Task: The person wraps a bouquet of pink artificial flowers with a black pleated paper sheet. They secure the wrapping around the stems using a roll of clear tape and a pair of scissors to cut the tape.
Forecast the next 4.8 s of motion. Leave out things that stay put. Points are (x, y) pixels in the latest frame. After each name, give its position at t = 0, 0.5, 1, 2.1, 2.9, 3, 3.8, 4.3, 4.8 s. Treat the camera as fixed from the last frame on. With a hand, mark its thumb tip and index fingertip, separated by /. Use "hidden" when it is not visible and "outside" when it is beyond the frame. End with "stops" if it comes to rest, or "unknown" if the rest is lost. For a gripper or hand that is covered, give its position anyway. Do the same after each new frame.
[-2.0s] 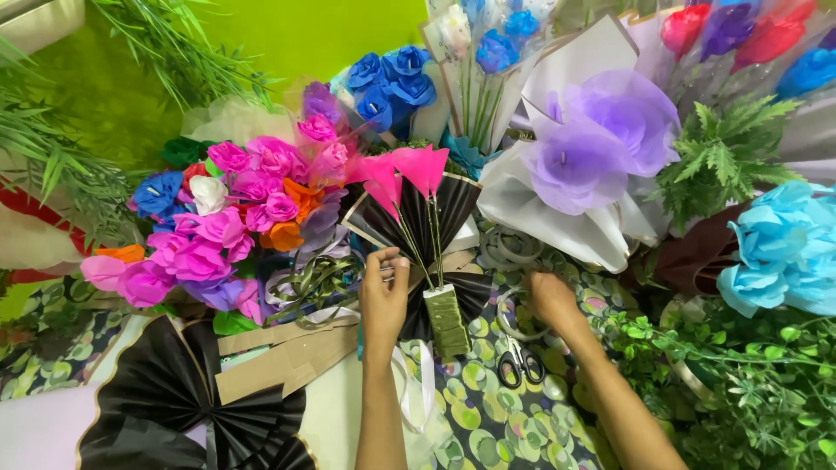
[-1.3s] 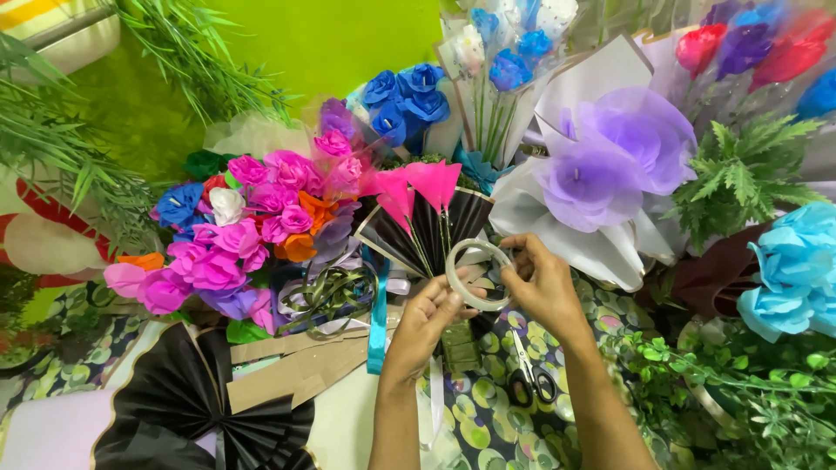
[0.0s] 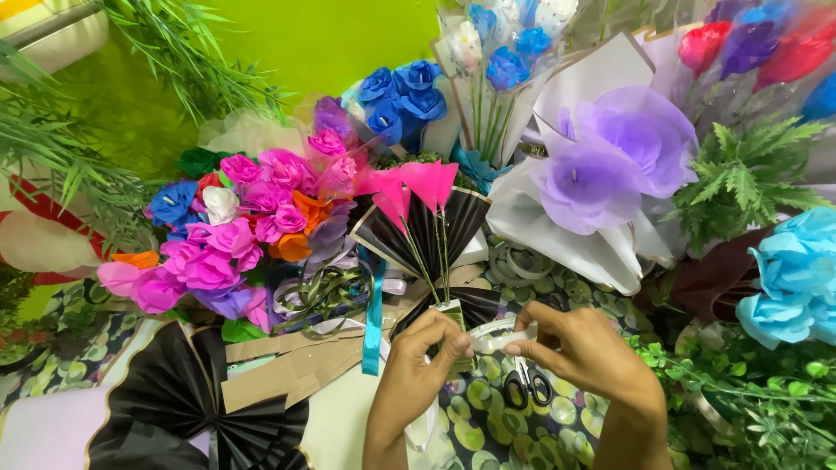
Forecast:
roll of clear tape: (498, 336) (489, 327) (487, 319) (470, 328) (471, 331) (477, 328) (476, 324) (473, 301) (474, 304)
left hand: (467, 334)/(472, 356) (440, 317)/(455, 297) (465, 333)/(480, 321) (458, 321)/(462, 338) (466, 328)/(475, 335) (457, 328)/(479, 325) (452, 324)/(462, 324) (448, 309)/(445, 284) (455, 315)/(458, 293)
right hand: (507, 351)/(518, 338) (511, 322)/(516, 322) (502, 306)/(491, 291) (483, 338)/(485, 321) (489, 337)/(486, 328) (495, 328)/(493, 320) (493, 333)/(488, 318) (476, 333)/(485, 320) (475, 329)/(482, 314)

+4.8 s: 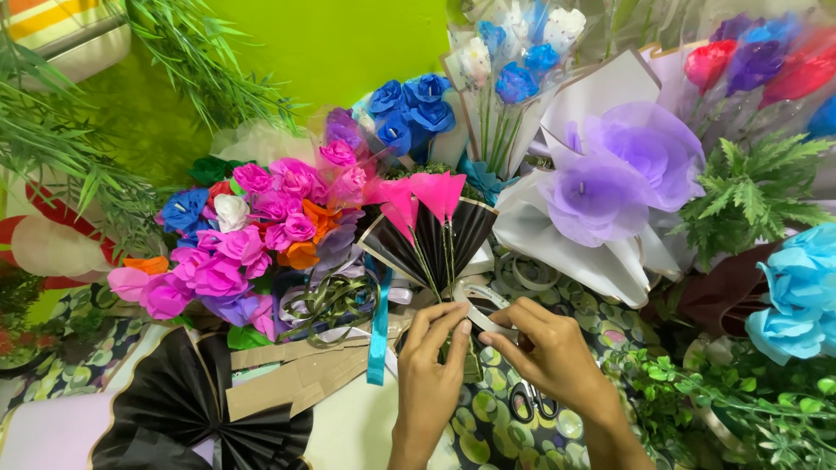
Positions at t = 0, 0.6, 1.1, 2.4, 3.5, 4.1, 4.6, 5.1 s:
roll of clear tape: (483, 315) (493, 335) (494, 329) (497, 325) (498, 328) (498, 343) (503, 349) (499, 322)
left hand: (465, 326)/(468, 303) (476, 338)/(489, 333) (463, 339)/(479, 354) (470, 340)/(486, 335) (480, 345)/(493, 336) (478, 347)/(490, 345) (479, 356)/(492, 355) (470, 335)/(483, 326)
right hand: (484, 339)/(491, 325) (498, 338)/(491, 323) (513, 322)/(507, 305) (515, 317)/(512, 298) (511, 319)/(499, 290) (503, 352)/(491, 327) (505, 353)/(495, 348) (518, 288)/(501, 297)

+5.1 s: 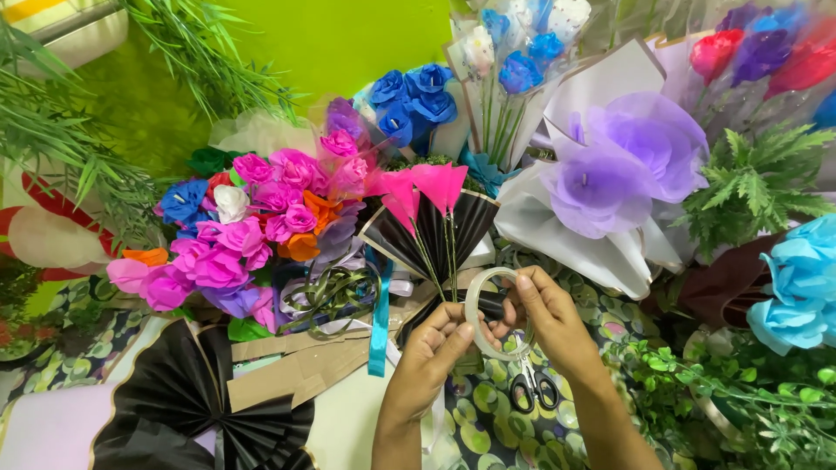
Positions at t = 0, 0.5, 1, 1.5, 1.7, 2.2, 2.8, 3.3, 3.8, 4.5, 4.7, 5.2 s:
roll of clear tape: (500, 313) (477, 316) (497, 300) (490, 286) (480, 273) (462, 267) (463, 275) (467, 268) (482, 279) (465, 308) (463, 309) (463, 315)
black-handled scissors: (530, 381) (530, 381) (530, 381) (530, 381) (530, 381) (530, 381) (530, 381) (530, 381) (530, 381) (530, 381) (530, 381) (521, 347)
left hand: (471, 326)/(484, 318) (456, 315)/(474, 314) (487, 327)/(498, 305) (469, 293)/(472, 267) (448, 277)/(459, 259) (433, 260)/(448, 248) (435, 266)/(448, 246) (495, 291)/(462, 244) (489, 291)/(490, 268) (465, 286)/(472, 277) (458, 289)/(469, 270) (461, 288)/(470, 269)
right hand: (519, 280)/(501, 289) (495, 302)/(483, 280) (507, 278)/(506, 273) (507, 260)/(508, 249) (507, 253)/(509, 244) (487, 271)/(492, 257) (489, 269)/(492, 272) (496, 262)/(498, 263) (497, 258)/(497, 266) (520, 336)/(526, 323) (532, 365)/(525, 331) (518, 373)/(532, 351)

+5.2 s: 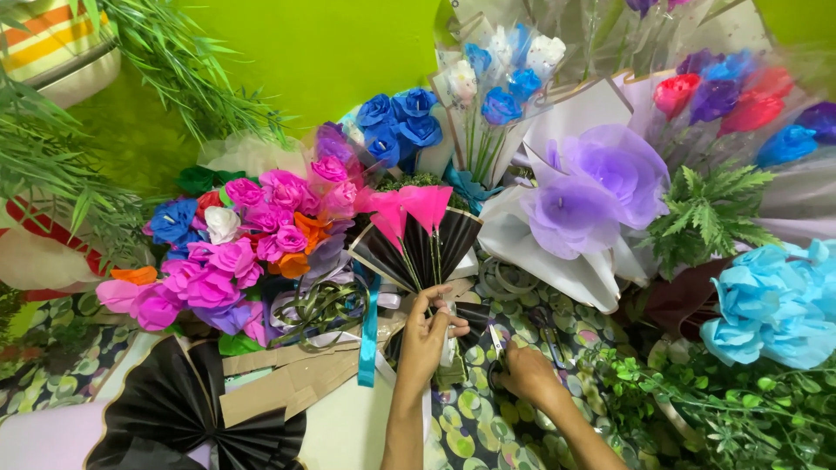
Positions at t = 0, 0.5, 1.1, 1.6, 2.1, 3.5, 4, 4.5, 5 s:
roll of clear tape: (447, 332) (446, 334) (455, 341) (453, 331) (461, 322) (448, 325) (452, 327) (463, 331) (480, 348)
black-handled scissors: (500, 356) (500, 359) (523, 348) (517, 315) (491, 322) (515, 355) stops
small black cutter: (549, 337) (549, 337) (549, 337) (549, 337) (549, 337) (549, 337) (546, 331) (544, 326) (516, 301)
left hand: (445, 307)/(453, 289) (441, 309)/(444, 286) (452, 315)/(457, 301) (459, 317)/(458, 292) (478, 323)/(469, 291) (453, 313)/(456, 292) (449, 313)/(463, 291) (456, 314)/(459, 286) (474, 323)/(480, 296)
right hand: (498, 379)/(511, 358) (511, 365)/(514, 368) (525, 367)/(522, 348) (521, 326)/(506, 304) (503, 331)/(492, 304) (510, 407)/(487, 422) (512, 353)/(502, 339) (550, 353)/(546, 351) (480, 311)/(477, 286)

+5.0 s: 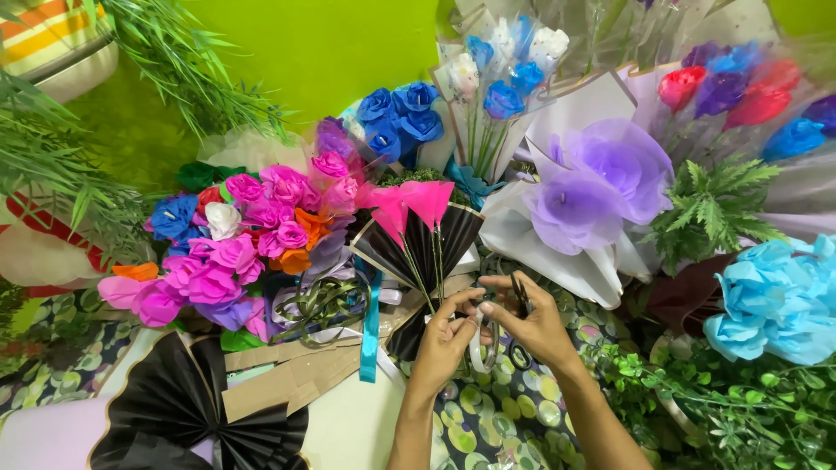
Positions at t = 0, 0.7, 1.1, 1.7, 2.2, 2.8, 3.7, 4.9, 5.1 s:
roll of clear tape: (483, 342) (480, 356) (470, 350) (469, 367) (466, 364) (475, 340) (479, 361) (464, 367) (468, 364)
small black cutter: (520, 295) (512, 297) (508, 293) (502, 321) (488, 316) (513, 319) (509, 309) (528, 319) (537, 339)
left hand: (477, 318)/(483, 290) (487, 322)/(485, 292) (472, 316)/(475, 287) (483, 331)/(493, 307) (474, 327)/(478, 289) (478, 328)/(468, 283) (480, 320)/(460, 273) (467, 326)/(449, 273) (471, 323)/(451, 273)
right hand: (483, 306)/(481, 280) (486, 291)/(483, 287) (514, 285)/(495, 298) (492, 322)/(504, 345) (496, 319)/(504, 339) (488, 314)/(487, 313) (487, 309)/(482, 288) (509, 314)/(522, 328) (537, 350)/(542, 356)

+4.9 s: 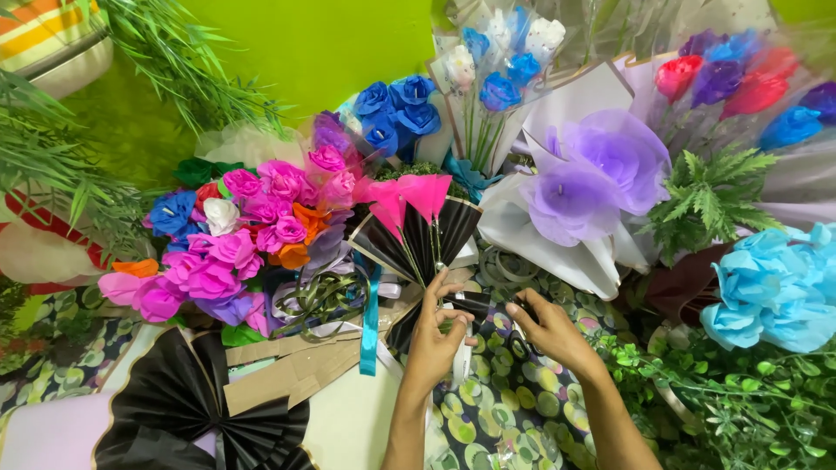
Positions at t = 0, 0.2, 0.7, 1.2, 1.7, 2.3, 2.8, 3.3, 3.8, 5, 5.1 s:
roll of clear tape: (461, 359) (465, 356) (470, 360) (473, 351) (470, 337) (500, 359) (509, 337) stops
small black cutter: (525, 311) (535, 331) hidden hidden hidden hidden hidden hidden hidden hidden hidden
left hand: (465, 318)/(446, 266) (469, 316)/(448, 266) (476, 320)/(459, 269) (475, 314)/(459, 272) (470, 314)/(456, 272) (458, 306)/(443, 272) (462, 312)/(455, 285) (469, 316)/(471, 294) (427, 306)/(403, 282) (417, 292)/(380, 277) (416, 289)/(381, 274)
right hand: (506, 307)/(520, 321) (535, 342)/(540, 348) (491, 309)/(477, 303) (480, 314)/(478, 309) (482, 318)/(479, 296) (499, 312)/(505, 324) (529, 316)/(535, 296) (476, 308)/(469, 304) (492, 290)/(486, 284) (446, 299)/(479, 250) (446, 300)/(478, 251)

